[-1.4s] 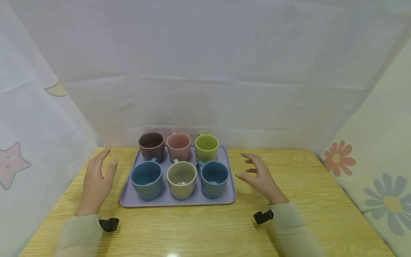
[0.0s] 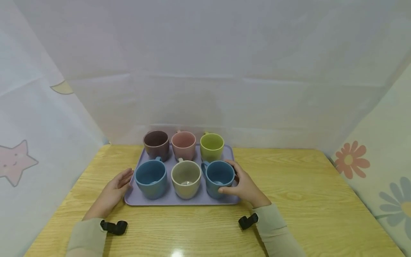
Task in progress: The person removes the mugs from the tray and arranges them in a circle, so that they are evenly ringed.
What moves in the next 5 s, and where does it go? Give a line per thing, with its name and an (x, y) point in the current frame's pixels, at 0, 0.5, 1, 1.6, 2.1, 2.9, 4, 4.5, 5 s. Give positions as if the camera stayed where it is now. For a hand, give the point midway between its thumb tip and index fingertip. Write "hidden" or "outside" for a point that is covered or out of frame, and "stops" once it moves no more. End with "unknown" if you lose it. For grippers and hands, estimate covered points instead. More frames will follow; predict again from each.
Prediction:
blue mug: (220, 178) (219, 179) (226, 180) (248, 170) (264, 165) (295, 156) (301, 152) stops
right hand: (215, 175) (215, 174) (222, 174) (245, 163) (262, 157) (295, 148) (302, 146) (296, 144) (249, 144)

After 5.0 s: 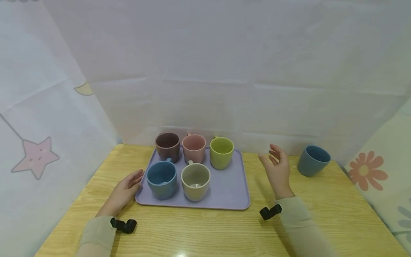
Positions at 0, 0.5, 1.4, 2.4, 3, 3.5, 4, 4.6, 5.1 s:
lime green mug: (222, 153) (222, 153) (221, 153) (225, 159) (238, 161) (255, 159) (272, 159) (286, 162) (290, 162)
right hand: (260, 149) (226, 152) (217, 148) (221, 154) (235, 157) (253, 154) (271, 154) (285, 156) (289, 158)

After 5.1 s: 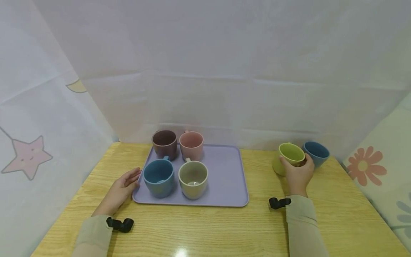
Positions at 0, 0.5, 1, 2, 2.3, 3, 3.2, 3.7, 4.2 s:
right hand: (287, 154) (289, 154) (291, 154) (225, 156) (204, 170) (190, 174) (188, 173) (188, 174) (195, 174)

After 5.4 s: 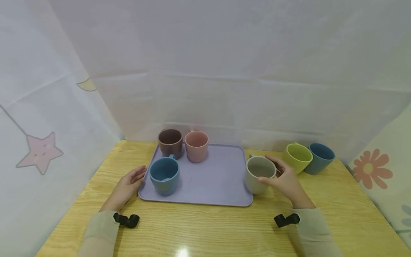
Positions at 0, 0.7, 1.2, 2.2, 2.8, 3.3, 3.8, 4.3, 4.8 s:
cream mug: (260, 175) (278, 177) (285, 177) (289, 176) stops
right hand: (256, 167) (276, 168) (285, 170) (293, 166) (258, 161) (207, 167) (176, 171) (163, 170) (161, 170)

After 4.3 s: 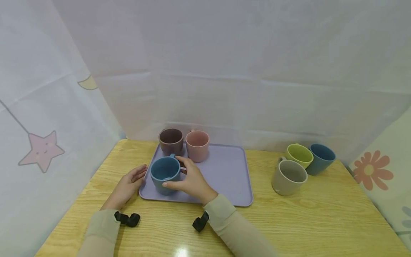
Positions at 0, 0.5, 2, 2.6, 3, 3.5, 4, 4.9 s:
large blue mug: (166, 176) (165, 175) (202, 172) (237, 165) (264, 158) (300, 153) (333, 155) (347, 173)
right hand: (164, 170) (162, 169) (198, 166) (234, 159) (264, 151) (300, 145) (336, 148) (353, 165)

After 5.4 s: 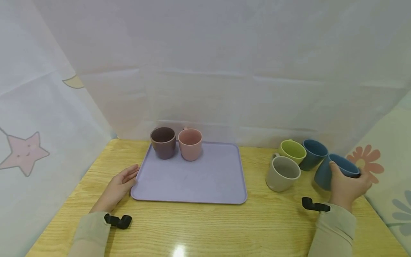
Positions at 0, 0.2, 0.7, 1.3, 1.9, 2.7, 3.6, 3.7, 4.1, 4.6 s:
right hand: (341, 163) (340, 164) (335, 165) (334, 166) (342, 163) (309, 139) (213, 158) (208, 157) (197, 146) (187, 139)

